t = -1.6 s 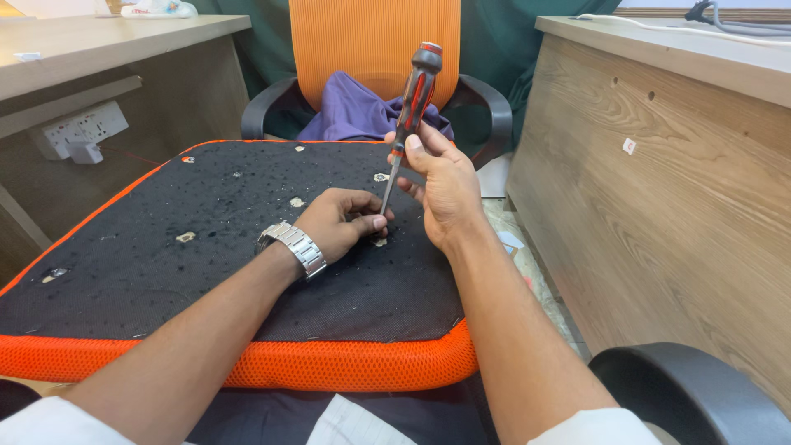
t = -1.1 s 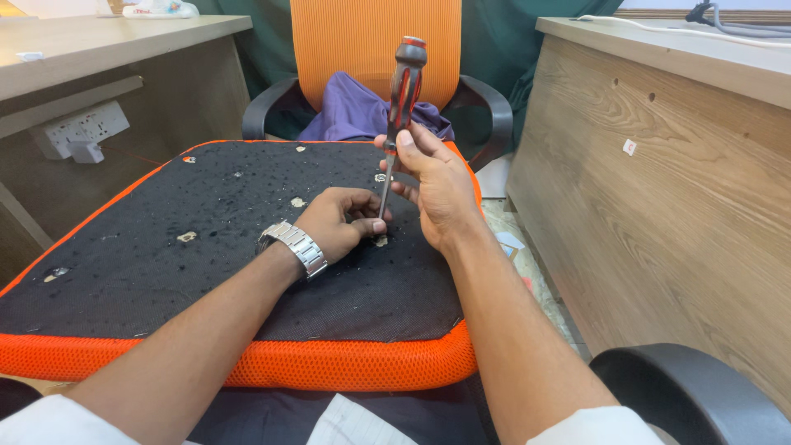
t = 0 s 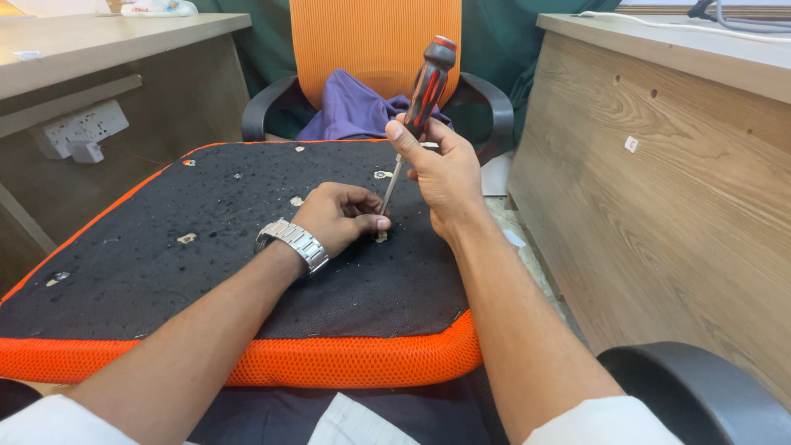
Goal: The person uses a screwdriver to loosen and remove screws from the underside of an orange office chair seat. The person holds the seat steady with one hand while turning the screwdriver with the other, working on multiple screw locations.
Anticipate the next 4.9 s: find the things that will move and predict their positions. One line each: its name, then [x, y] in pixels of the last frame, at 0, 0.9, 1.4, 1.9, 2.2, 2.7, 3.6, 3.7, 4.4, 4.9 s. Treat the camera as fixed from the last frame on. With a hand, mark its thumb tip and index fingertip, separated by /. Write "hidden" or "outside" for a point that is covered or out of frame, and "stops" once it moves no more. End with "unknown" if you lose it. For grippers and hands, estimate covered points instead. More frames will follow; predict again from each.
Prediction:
red and black screwdriver: [420, 109] [420, 109] [417, 106] [424, 106] [418, 105] [405, 100] [429, 109] [423, 105] [410, 101] [419, 104]
left hand: [383, 225]/[383, 217] [385, 241]/[390, 217] [383, 237]/[390, 212] stops
right hand: [393, 128]/[394, 125] [405, 130]/[395, 126] [410, 125]/[402, 120] [389, 120]/[401, 109] [387, 123]/[400, 107] [397, 130]/[407, 99] [397, 128]/[399, 124] [408, 131]/[407, 109] [386, 126]/[386, 124] [393, 126]/[394, 119]

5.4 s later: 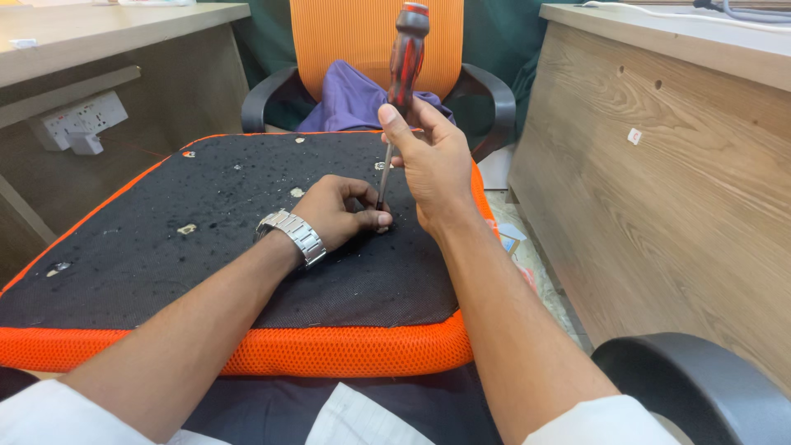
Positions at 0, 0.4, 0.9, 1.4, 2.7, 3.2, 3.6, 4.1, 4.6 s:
red and black screwdriver: [402, 87] [407, 85] [415, 87] [414, 85] [424, 89] [422, 86] [420, 86] stops
right hand: [385, 115]/[385, 104] [396, 115]/[397, 93] [402, 120]/[409, 99] [403, 123]/[397, 107] [400, 120]/[413, 95] [399, 119]/[405, 96] [385, 122]/[395, 99] [399, 114]/[415, 76] [401, 117]/[424, 73]

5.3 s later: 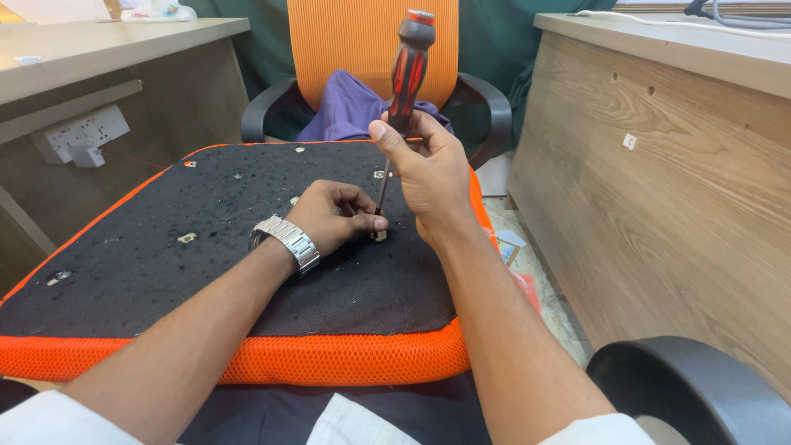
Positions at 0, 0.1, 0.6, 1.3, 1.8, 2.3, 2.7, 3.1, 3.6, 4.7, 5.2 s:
red and black screwdriver: [403, 91] [410, 92] [415, 92] [408, 89] [412, 87] [424, 92] [416, 89] [407, 84] [411, 87] [394, 87] [424, 96]
right hand: [377, 129]/[382, 120] [385, 129]/[385, 116] [385, 124]/[386, 111] [401, 120]/[405, 100] [397, 120]/[408, 86] [399, 110]/[397, 104] [379, 110]/[394, 96] [381, 111]/[378, 110] [393, 111]/[391, 96] [384, 119]/[399, 84] [406, 123]/[407, 100]

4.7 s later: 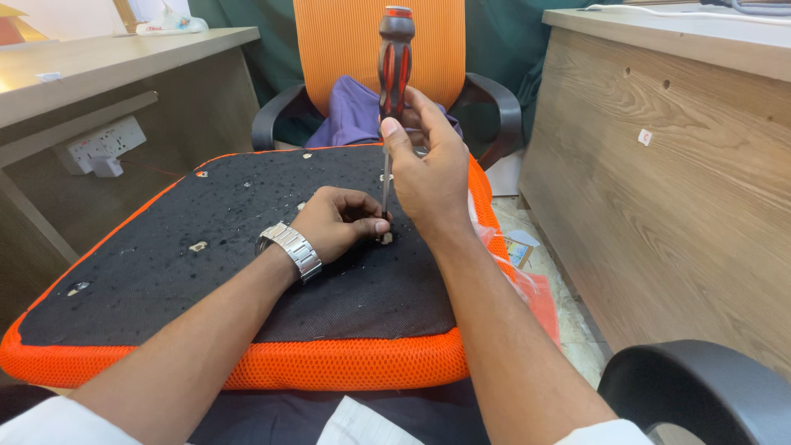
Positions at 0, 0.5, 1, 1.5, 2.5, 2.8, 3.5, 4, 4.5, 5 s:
red and black screwdriver: [393, 89] [425, 97] [418, 99] [415, 93] [411, 92] [417, 94] [416, 94] [419, 93] stops
right hand: [385, 121]/[398, 86] [407, 124]/[407, 102] [394, 131]/[395, 114] [388, 122]/[392, 107] [396, 122]/[394, 108] [393, 123]/[400, 101] [394, 122]/[396, 109] [393, 121]/[413, 88] [395, 116]/[399, 104] [393, 123]/[404, 106]

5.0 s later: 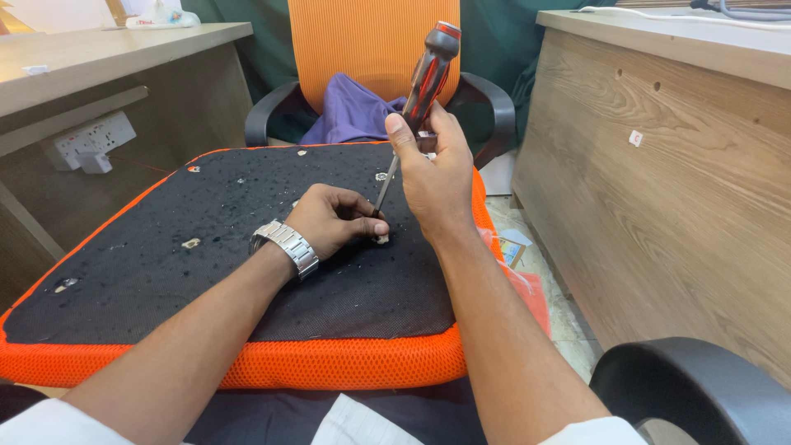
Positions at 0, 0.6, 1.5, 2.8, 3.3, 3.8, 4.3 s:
right hand: [392, 123]/[403, 107] [386, 126]/[403, 99] [384, 130]/[399, 110] [394, 123]/[405, 102] [399, 134]/[413, 90] [393, 124]/[393, 113] [392, 129]/[396, 114]

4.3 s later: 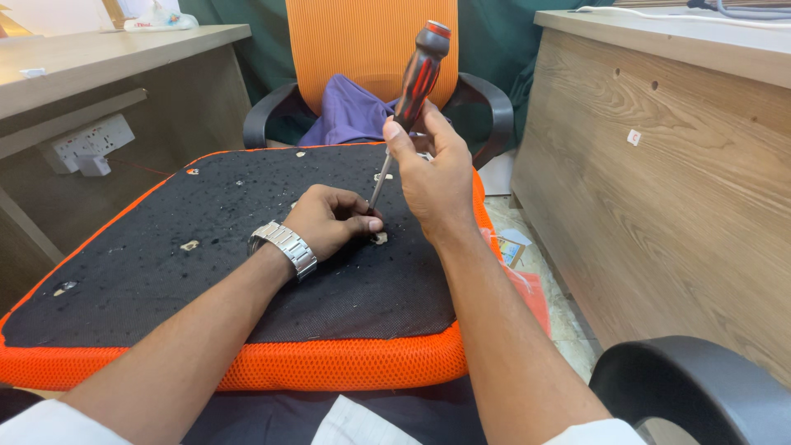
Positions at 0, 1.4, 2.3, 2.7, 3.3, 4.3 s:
red and black screwdriver: [414, 95] [412, 93] [414, 94] [408, 93] [411, 94] [398, 89]
right hand: [388, 127]/[391, 112] [390, 125]/[396, 98] [390, 127]/[401, 94] [377, 129]/[389, 107] [382, 134]/[394, 110] [375, 130]/[410, 66]

